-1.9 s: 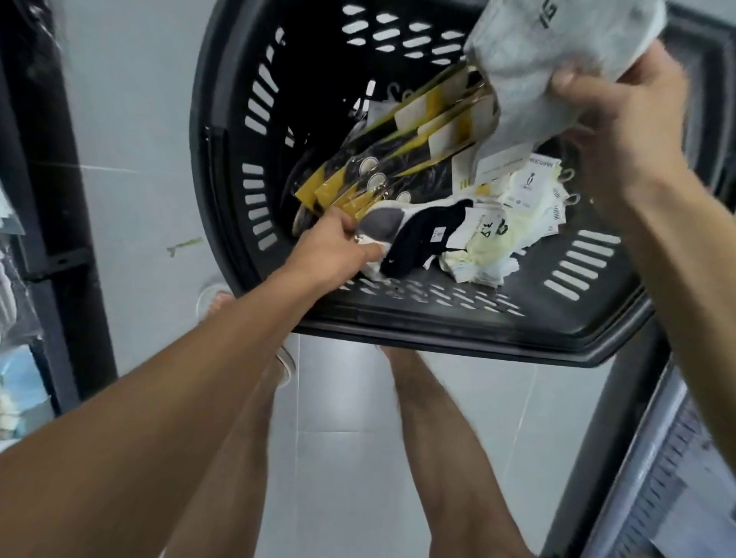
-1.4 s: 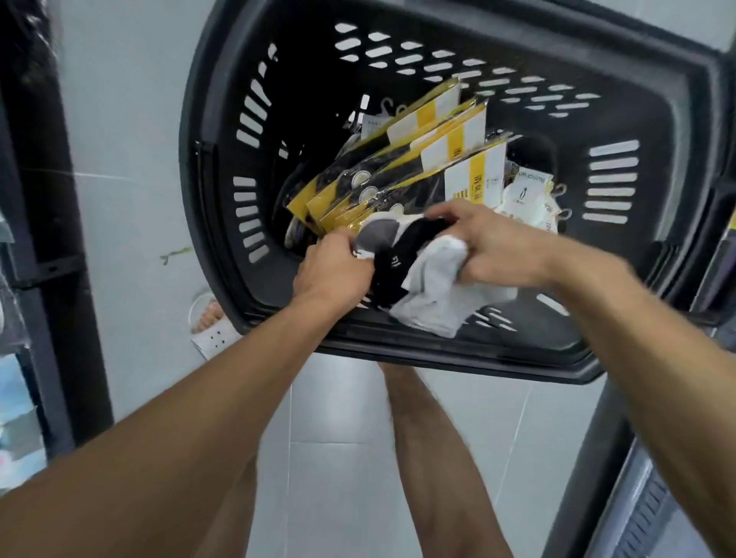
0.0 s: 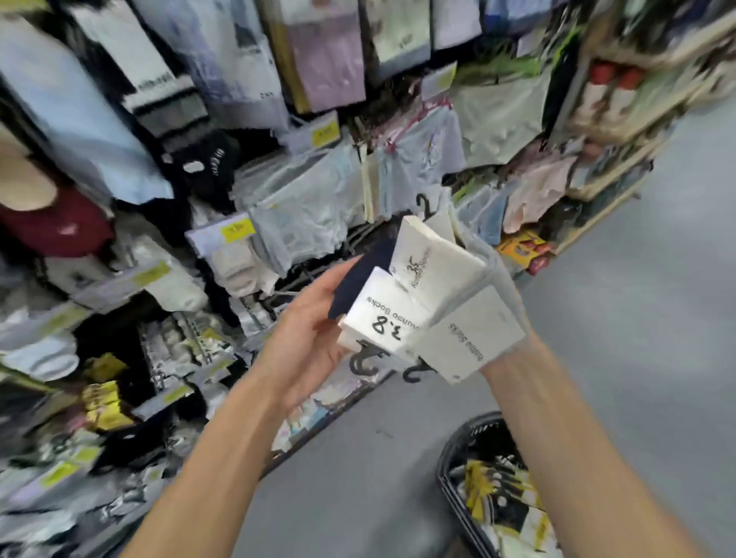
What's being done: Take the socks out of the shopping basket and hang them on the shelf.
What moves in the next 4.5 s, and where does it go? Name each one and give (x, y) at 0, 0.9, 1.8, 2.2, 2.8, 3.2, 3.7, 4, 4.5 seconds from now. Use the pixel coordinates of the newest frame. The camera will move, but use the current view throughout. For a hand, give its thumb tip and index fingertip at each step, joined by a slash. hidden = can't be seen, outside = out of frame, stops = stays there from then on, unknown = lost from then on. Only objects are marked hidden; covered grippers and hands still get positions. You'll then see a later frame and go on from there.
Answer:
black Kunao socks: (368, 288) outside hidden hidden hidden hidden outside outside outside
white Kunao socks with grey heel: (362, 343) outside hidden hidden hidden hidden hidden hidden hidden

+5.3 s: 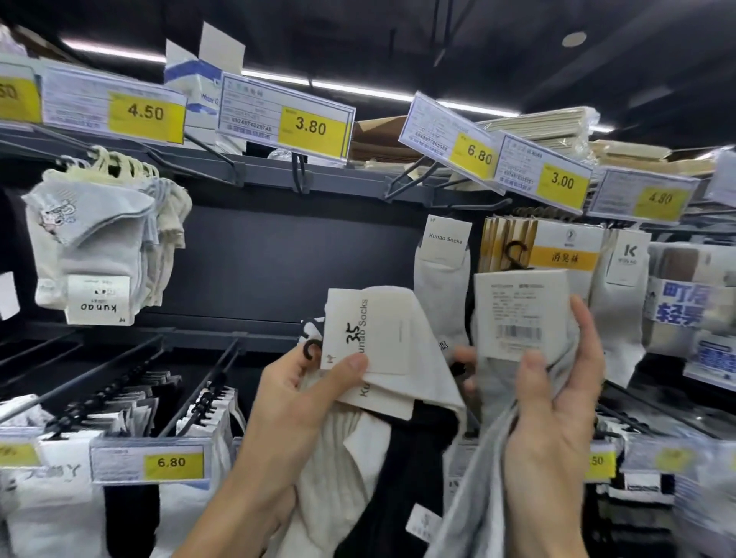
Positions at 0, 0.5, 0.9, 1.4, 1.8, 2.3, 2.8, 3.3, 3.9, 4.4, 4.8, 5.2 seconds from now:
light grey Kunao socks: (504, 403) (439, 462) (466, 469) (504, 467) (571, 471) (476, 353) (446, 307) (456, 260) stops
black Kunao socks: (403, 477) (377, 518) (369, 525) (377, 494) (372, 461) (382, 476) (394, 482) (396, 465) (455, 461) (442, 443) (443, 438) (496, 354)
white Kunao socks with grey heel: (333, 466) (304, 491) (298, 499) (285, 494) (275, 465) (279, 494) (293, 509) (293, 486) (385, 471) (321, 465) (342, 431) (362, 442)
left hand: (371, 363)/(370, 346) (378, 366)/(386, 355) (380, 361)/(383, 367) (373, 345)/(362, 359) (320, 325)/(329, 329) (339, 343)/(356, 339) (360, 367)/(373, 366) (368, 362)/(349, 369) (402, 368)/(402, 313) (368, 340)/(406, 332) (389, 341)/(391, 312) (364, 350)/(367, 318)
right hand: (534, 344)/(587, 295) (419, 394)/(411, 351) (455, 365)/(467, 329) (538, 354)/(551, 307) (655, 312)/(619, 276) (496, 259)/(510, 243) (459, 248)/(475, 226) (405, 383)/(408, 321) (449, 390)/(423, 341) (469, 351)/(457, 325) (452, 360)/(435, 336) (513, 275)/(517, 260)

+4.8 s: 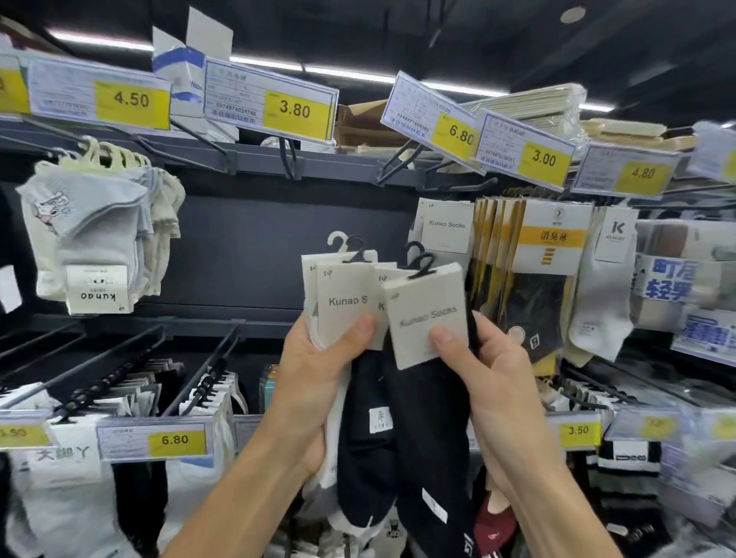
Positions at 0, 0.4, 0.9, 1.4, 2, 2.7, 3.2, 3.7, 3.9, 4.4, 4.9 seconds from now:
black Kunao socks: (431, 408) (487, 332) (453, 302) (429, 292) stops
white Kunao socks with grey heel: (333, 403) (353, 413) (360, 414) (385, 419) (484, 308) (461, 268) stops
left hand: (377, 317)/(380, 291) (353, 327)/(356, 297) (365, 343)/(368, 314) (398, 336)/(403, 318) (448, 403)/(444, 385) (590, 471)/(596, 488) unknown
right hand: (436, 333)/(421, 312) (501, 253)/(506, 239) (464, 239)/(469, 221) (406, 348)/(407, 307) (512, 236)/(512, 215) (590, 464)/(570, 425) unknown

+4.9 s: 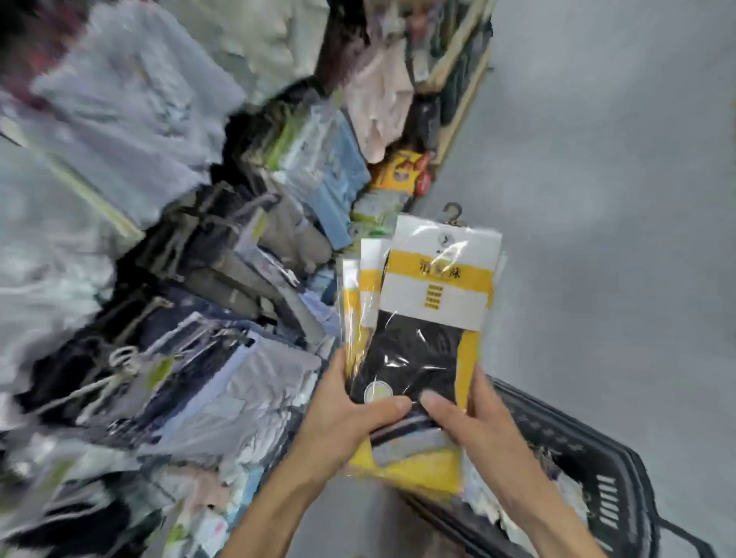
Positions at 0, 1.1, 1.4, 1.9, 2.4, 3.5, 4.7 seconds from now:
yellow pack of grey-cuffed dark socks: (425, 351) hidden hidden hidden hidden outside hidden

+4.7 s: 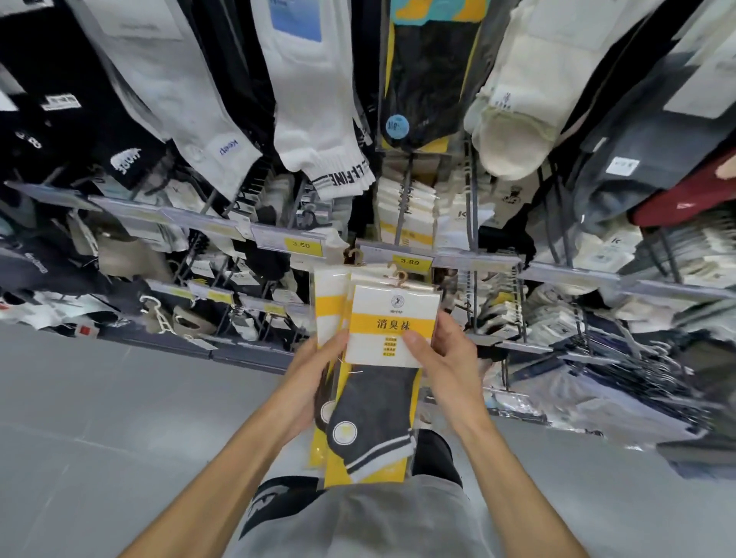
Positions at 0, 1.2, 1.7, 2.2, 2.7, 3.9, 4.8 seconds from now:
yellow pack of white-striped dark socks: (382, 385) (409, 270) (395, 226) hidden hidden hidden hidden
yellow pack of dark socks with lettering: (329, 368) (350, 372) (369, 360) (414, 284) (394, 273) stops
left hand: (353, 330)/(364, 325) (339, 341)/(355, 339) (364, 334)/(379, 328) (339, 422)/(342, 422) (313, 477)/(315, 482) outside outside
right hand: (403, 336)/(410, 311) (417, 245)/(420, 230) (400, 329)/(402, 311) (435, 269)/(429, 261) (428, 285)/(429, 276) outside outside

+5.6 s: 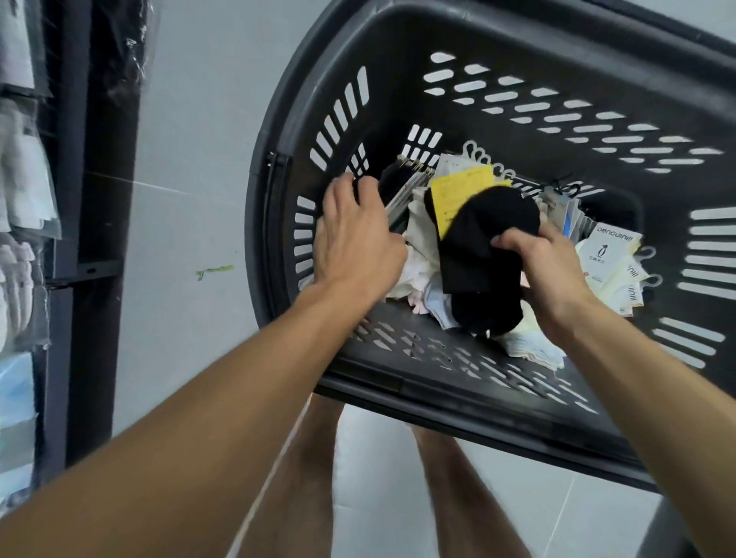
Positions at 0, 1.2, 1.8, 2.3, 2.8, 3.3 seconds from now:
left hand: (383, 233)/(371, 182) (420, 295)/(330, 227) unknown
right hand: (495, 243)/(496, 230) outside unknown

